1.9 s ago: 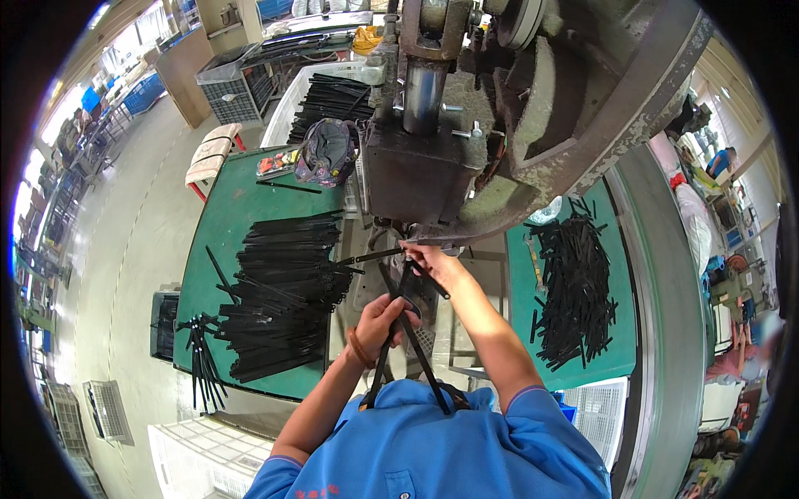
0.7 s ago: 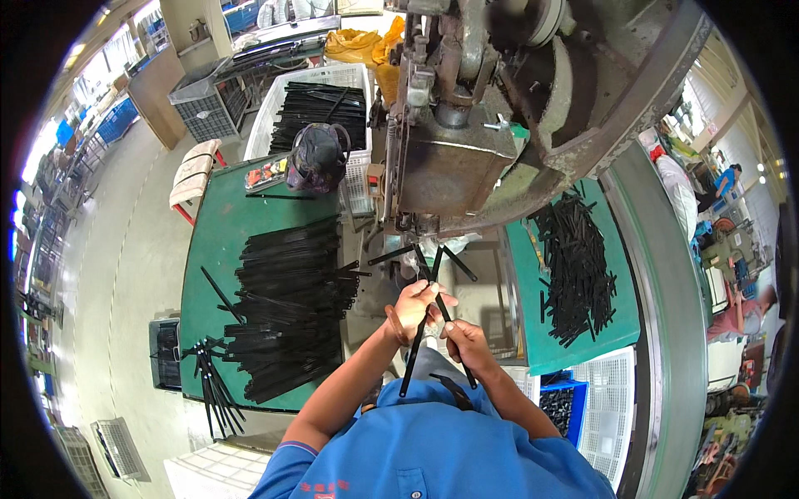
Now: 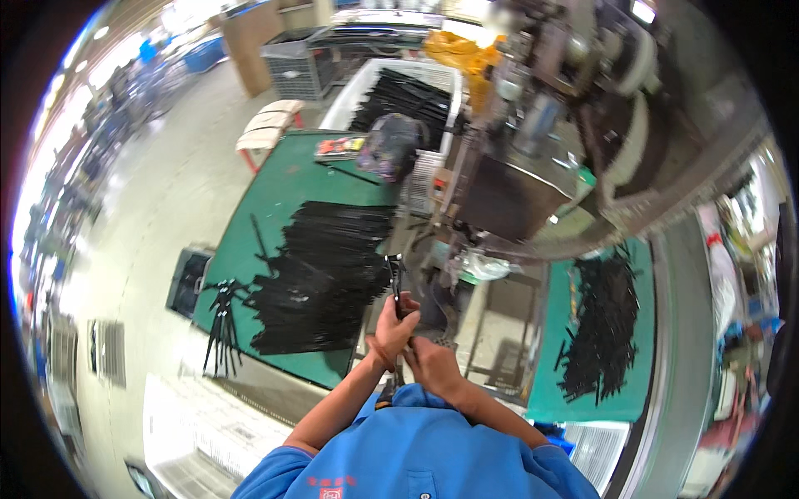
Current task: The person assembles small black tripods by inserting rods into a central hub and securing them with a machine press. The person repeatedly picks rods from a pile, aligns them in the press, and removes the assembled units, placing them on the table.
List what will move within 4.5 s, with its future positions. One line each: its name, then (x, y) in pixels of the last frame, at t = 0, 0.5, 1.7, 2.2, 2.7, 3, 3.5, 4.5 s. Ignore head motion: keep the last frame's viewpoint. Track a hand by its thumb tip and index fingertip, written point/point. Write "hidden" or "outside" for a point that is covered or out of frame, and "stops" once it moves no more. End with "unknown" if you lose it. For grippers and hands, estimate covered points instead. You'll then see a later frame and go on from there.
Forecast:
black riveted strip assembly: (397, 306) (293, 384) (219, 321) (216, 312) hidden hidden hidden hidden
round metal rivet feeder drum: hidden hidden hidden hidden (625, 93) (636, 83) (619, 67) (598, 75)
left hand: (414, 312)/(411, 296) (303, 385)/(300, 352) (231, 326)/(218, 316) (219, 307)/(208, 298) (522, 313)/(582, 267) (703, 238)/(726, 206) (688, 173)/(733, 131) (578, 400)/(606, 387)
right hand: (408, 352)/(412, 348) (383, 391)/(380, 389) (438, 376)/(438, 374) (496, 335)/(497, 333) (674, 169)/(664, 146) (705, 121)/(691, 87) (679, 143)/(671, 115) (655, 171)/(645, 153)

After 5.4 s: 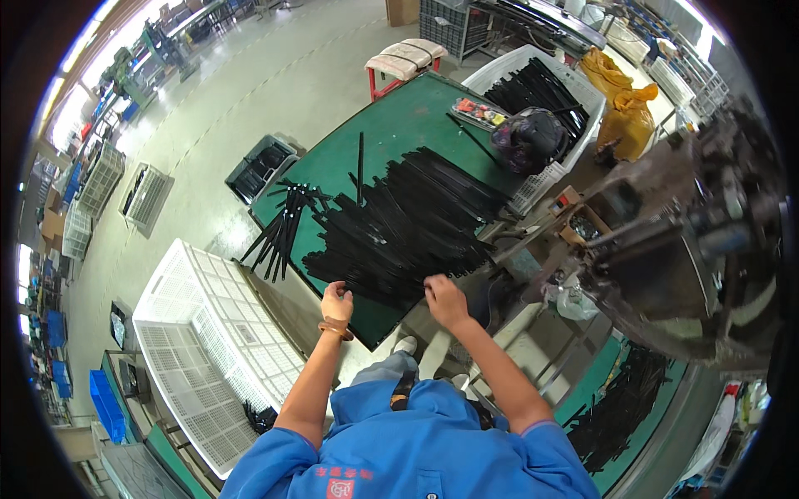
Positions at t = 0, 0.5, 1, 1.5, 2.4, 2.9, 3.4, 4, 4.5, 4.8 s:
pair of long black strips: hidden (416, 225) (446, 294) (493, 304) (523, 324) (524, 329) (532, 322) (531, 318) (531, 320) (525, 323)
left hand: (349, 292)/(343, 282) (356, 293)/(353, 284) (424, 253)/(435, 253) (499, 291)/(512, 298) (546, 296)/(547, 310) (545, 305)/(541, 314) (523, 317)/(522, 326) (522, 316)/(522, 325) (524, 317)/(523, 325) (534, 312)/(537, 316)
right hand: (430, 291)/(430, 283) (426, 255)/(434, 252) (446, 315)/(446, 319) (584, 291)/(588, 288) (564, 292)/(564, 292) (578, 303)/(574, 299) (557, 297)/(553, 299) (543, 324)/(541, 325) (549, 323)/(545, 325) (540, 336)/(537, 337)

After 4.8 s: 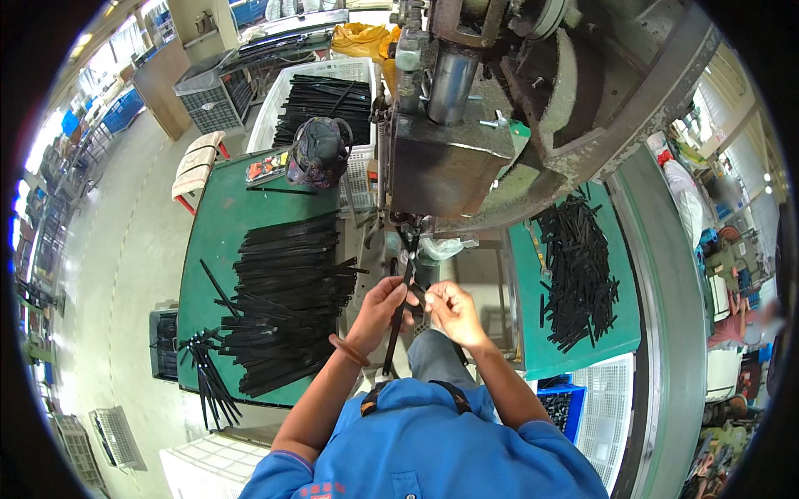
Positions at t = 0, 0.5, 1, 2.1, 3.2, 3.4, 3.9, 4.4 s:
short black strip: hidden hidden hidden hidden hidden hidden (576, 248) (422, 252)
left hand: (403, 286)/(412, 285) (406, 281)/(411, 288) (392, 282)/(394, 295) (395, 284)/(393, 298) (398, 284)/(395, 299) (398, 284)/(396, 297) (403, 287)/(411, 297) (407, 284)/(414, 291)
right hand: (428, 296)/(428, 299) (430, 310)/(431, 307) (393, 237)/(397, 240) (585, 290)/(588, 292) (582, 292)/(583, 287) (575, 296)/(578, 291) (569, 253)/(572, 251) (422, 250)/(425, 250)

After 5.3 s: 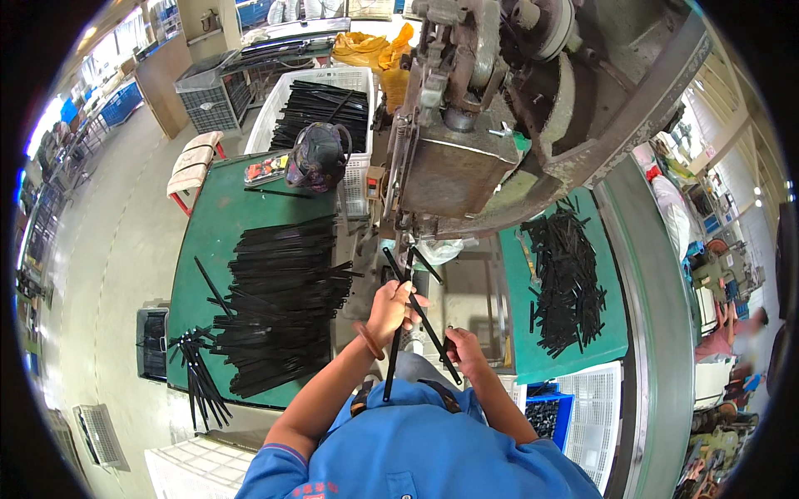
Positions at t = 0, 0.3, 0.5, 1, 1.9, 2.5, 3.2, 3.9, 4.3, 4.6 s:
pair of long black strips: (406, 296) (410, 295) (390, 305) (348, 340) (382, 323) (402, 305) (423, 291) (424, 291) (402, 297) (260, 354)
short black strip: (427, 264) (436, 256) (416, 259) (354, 292) (401, 283) (431, 272) (453, 266) (456, 267) (429, 261) hidden
short black strip: (446, 348) (455, 341) (442, 299) (403, 274) (391, 256) (386, 258) (386, 257) (389, 254) (359, 263) hidden
left hand: (409, 283)/(413, 292) (412, 281)/(417, 289) (393, 287)/(400, 295) (340, 325)/(351, 330) (383, 317)/(391, 322) (403, 296)/(411, 304) (426, 282)/(431, 292) (426, 287)/(432, 295) (409, 298)/(407, 298) (267, 354)/(266, 354)
right hand: (448, 329)/(450, 339) (456, 324)/(457, 334) (444, 285)/(444, 294) (405, 252)/(405, 263) (425, 229)/(424, 220) (436, 242)/(436, 247) (439, 331)/(429, 337) (438, 332)/(428, 340) (419, 335)/(410, 340) (358, 382)/(357, 377)

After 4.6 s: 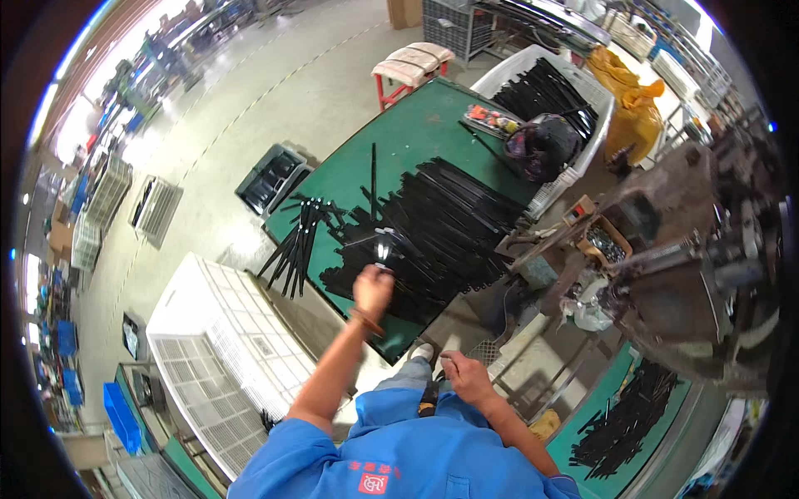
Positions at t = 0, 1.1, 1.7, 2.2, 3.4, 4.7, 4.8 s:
pair of long black strips: hidden hidden (437, 246) (445, 271) (526, 335) (543, 337) (541, 335)
left hand: (385, 276)/(383, 276) (394, 318)/(392, 303) (417, 300)/(419, 293) (417, 324)/(420, 319) (532, 338)/(537, 335) (562, 313)/(561, 320) (560, 313)/(559, 320)
right hand: (446, 364)/(446, 358) (415, 261)/(427, 254) (461, 276)/(461, 278) (450, 288)/(457, 287) (597, 282)/(605, 275) (582, 307)/(579, 303) (574, 309)/(568, 307)

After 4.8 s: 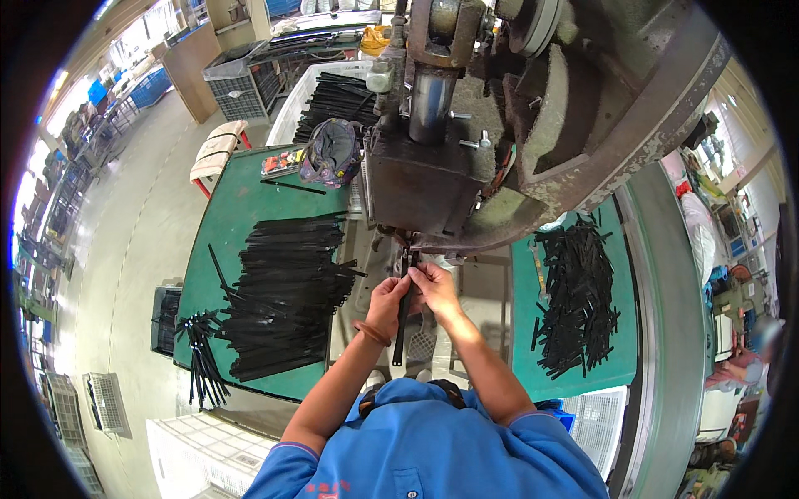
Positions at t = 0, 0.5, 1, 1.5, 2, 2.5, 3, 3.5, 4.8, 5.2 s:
pair of long black strips: (404, 306) (406, 300) (403, 300) (406, 298) (401, 297) (404, 300) (403, 302) (392, 295) stops
left hand: (405, 277)/(411, 283) (391, 308)/(398, 312) (390, 309)/(396, 312) (390, 306)/(395, 309) (385, 307)/(391, 310) (388, 305)/(395, 308) (388, 305)/(395, 307) (391, 293)/(400, 293) (395, 296)/(397, 302) (392, 295)/(393, 301)
right hand: (416, 265)/(413, 268) (412, 263)/(409, 273) (413, 280)/(415, 292) (416, 278)/(417, 290) (412, 280)/(413, 292) (416, 278)/(418, 290) (416, 277)/(418, 289) (408, 315)/(410, 323) (427, 245)/(427, 239) (411, 243)/(406, 253)

